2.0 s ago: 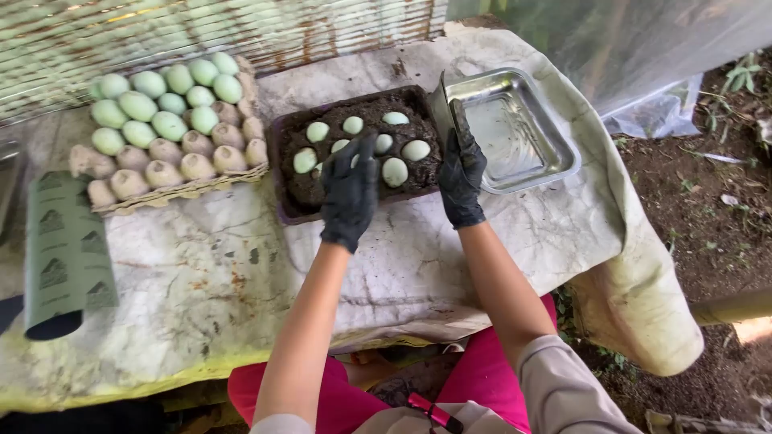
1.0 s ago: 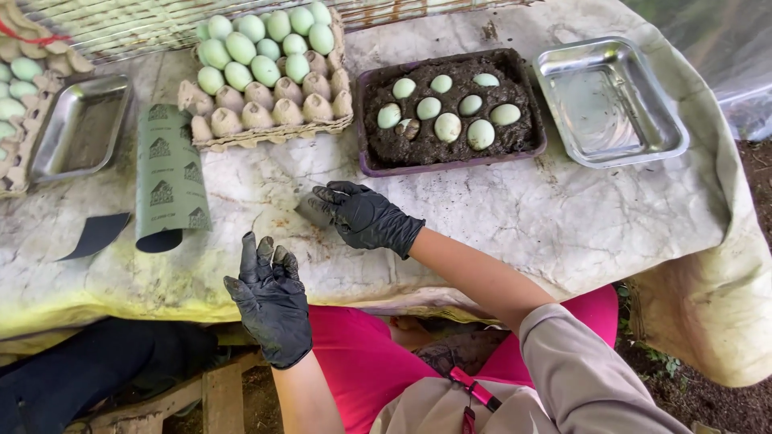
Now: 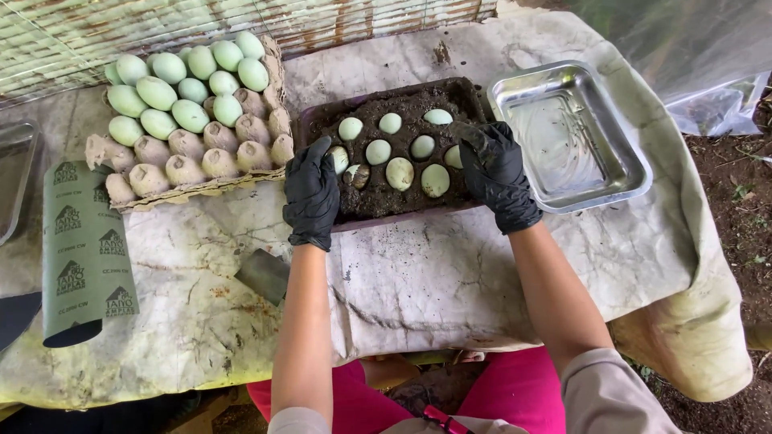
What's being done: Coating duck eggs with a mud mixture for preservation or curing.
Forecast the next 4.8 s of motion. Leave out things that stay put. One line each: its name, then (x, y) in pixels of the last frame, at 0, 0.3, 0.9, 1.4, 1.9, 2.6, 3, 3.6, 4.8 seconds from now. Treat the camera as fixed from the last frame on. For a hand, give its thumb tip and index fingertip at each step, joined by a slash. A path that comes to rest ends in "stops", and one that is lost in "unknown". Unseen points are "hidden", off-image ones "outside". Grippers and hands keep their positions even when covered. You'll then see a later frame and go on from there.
left hand: (329, 155)/(327, 135) (332, 157)/(323, 151) (378, 183)/(357, 158) (380, 179)/(359, 153) (374, 179)/(360, 154) (371, 177)/(370, 156) (380, 179)/(350, 153) (372, 174)/(347, 150) (352, 167)/(348, 151)
right hand: (462, 130)/(466, 121) (467, 132)/(463, 131) (437, 183)/(439, 180) (418, 194)/(431, 160) (422, 196)/(437, 147) (413, 162)/(438, 151) (412, 186)/(436, 137) (406, 202)/(400, 181) (372, 191)/(382, 186)

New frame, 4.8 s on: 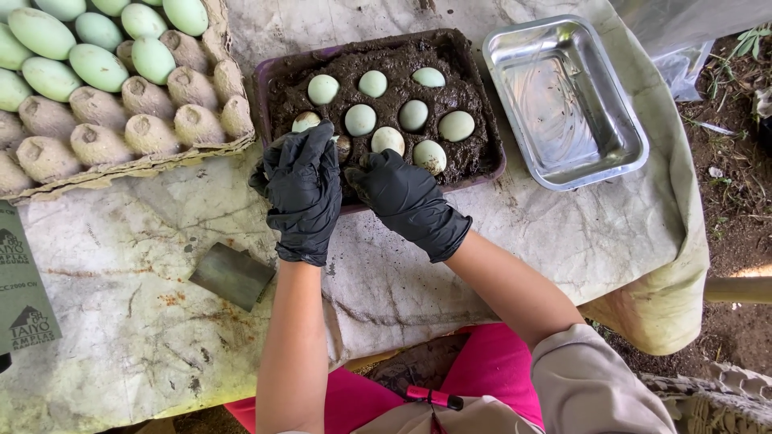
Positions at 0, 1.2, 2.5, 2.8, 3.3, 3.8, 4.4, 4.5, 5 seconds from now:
left hand: (331, 144)/(328, 125) (332, 149)/(322, 125) (332, 154)/(314, 125) (331, 154)/(311, 124) (334, 157)/(311, 125) (339, 158)/(317, 124) (333, 149)/(309, 123) (333, 149)/(311, 125) (330, 148)/(319, 125)
right hand: (355, 172)/(366, 165) (426, 166)/(417, 152) (445, 165)/(439, 159) (455, 168)/(449, 163) (488, 143)/(478, 140) (460, 154)/(471, 132) (444, 170)/(454, 153) (446, 169)/(452, 153) (473, 111)/(475, 100)

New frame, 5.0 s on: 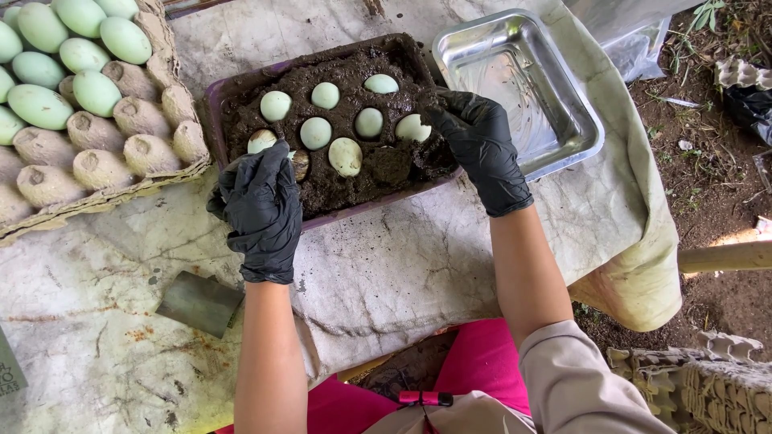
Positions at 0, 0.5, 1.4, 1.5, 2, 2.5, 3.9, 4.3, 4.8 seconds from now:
duck egg: (414, 128) (414, 128) (412, 130) (412, 130) (412, 130) (416, 131) (431, 111) (429, 118) (424, 131)
right hand: (422, 114)/(424, 103) (420, 115)/(422, 104) (402, 159)/(388, 134) (413, 138)/(411, 138) (429, 120)/(423, 134) (411, 148)/(415, 110) (404, 134)/(425, 88) (436, 108)/(428, 91) (422, 117)/(415, 102)

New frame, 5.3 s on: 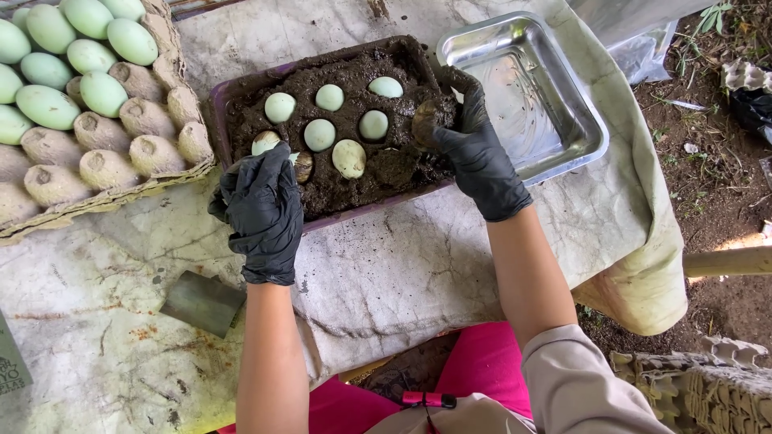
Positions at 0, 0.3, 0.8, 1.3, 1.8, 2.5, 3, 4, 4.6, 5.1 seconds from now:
duck egg: (432, 123) (427, 122) (420, 125) (403, 127) (402, 128) (404, 134) (408, 132) (413, 134) stops
left hand: (287, 166)/(285, 146) (286, 165)/(285, 147) (296, 162)/(259, 145) (297, 162)/(260, 145) (300, 163)/(263, 146) (302, 163)/(267, 147) (302, 164)/(267, 149) (304, 166)/(270, 152) (302, 164)/(274, 153) (303, 166)/(284, 149)
right hand: (417, 128)/(437, 73) (402, 143)/(418, 97) (403, 149)/(412, 96) (400, 139)/(404, 98) (389, 137)/(402, 93) (419, 114)/(425, 96) (388, 148)/(395, 95) (423, 135)/(419, 118) (416, 161)/(424, 104) (409, 135)/(429, 86)

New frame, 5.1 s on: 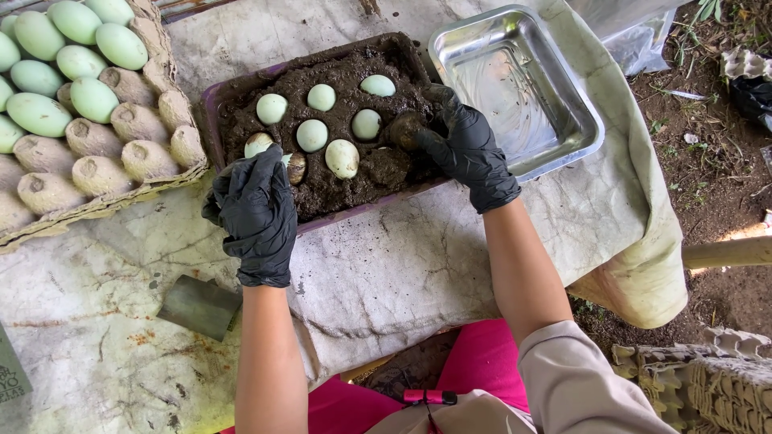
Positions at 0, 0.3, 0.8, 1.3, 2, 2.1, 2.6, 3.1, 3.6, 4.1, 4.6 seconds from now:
duck egg: (408, 130) (410, 129) (411, 131) (410, 131) (413, 132) (413, 131) (423, 113) (442, 95) (439, 103) (433, 107) (428, 103)
left hand: (294, 166)/(275, 148) (288, 162)/(274, 149) (290, 161)/(272, 150) (282, 165)/(258, 146) (299, 165)/(272, 150) (289, 166)/(268, 152) (275, 167)/(279, 149) stops
right hand: (400, 132)/(419, 82) (406, 120)/(424, 82) (412, 154)/(408, 104) (453, 101)/(431, 66) (418, 153)/(405, 106) (413, 150)/(407, 102) (430, 115)/(420, 93) (459, 85)/(421, 83) (456, 92)/(439, 83) (421, 119)/(432, 84) (411, 123)/(427, 71)

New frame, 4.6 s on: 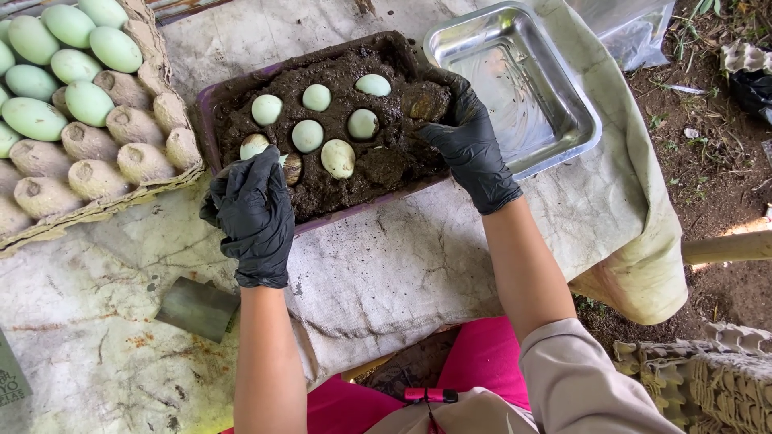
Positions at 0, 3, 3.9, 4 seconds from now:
duck egg: (425, 102) (362, 151) (377, 112) (377, 111)
right hand: (408, 123)/(423, 71) (358, 171)/(357, 125) (373, 116)/(364, 82) (376, 116)/(366, 88)

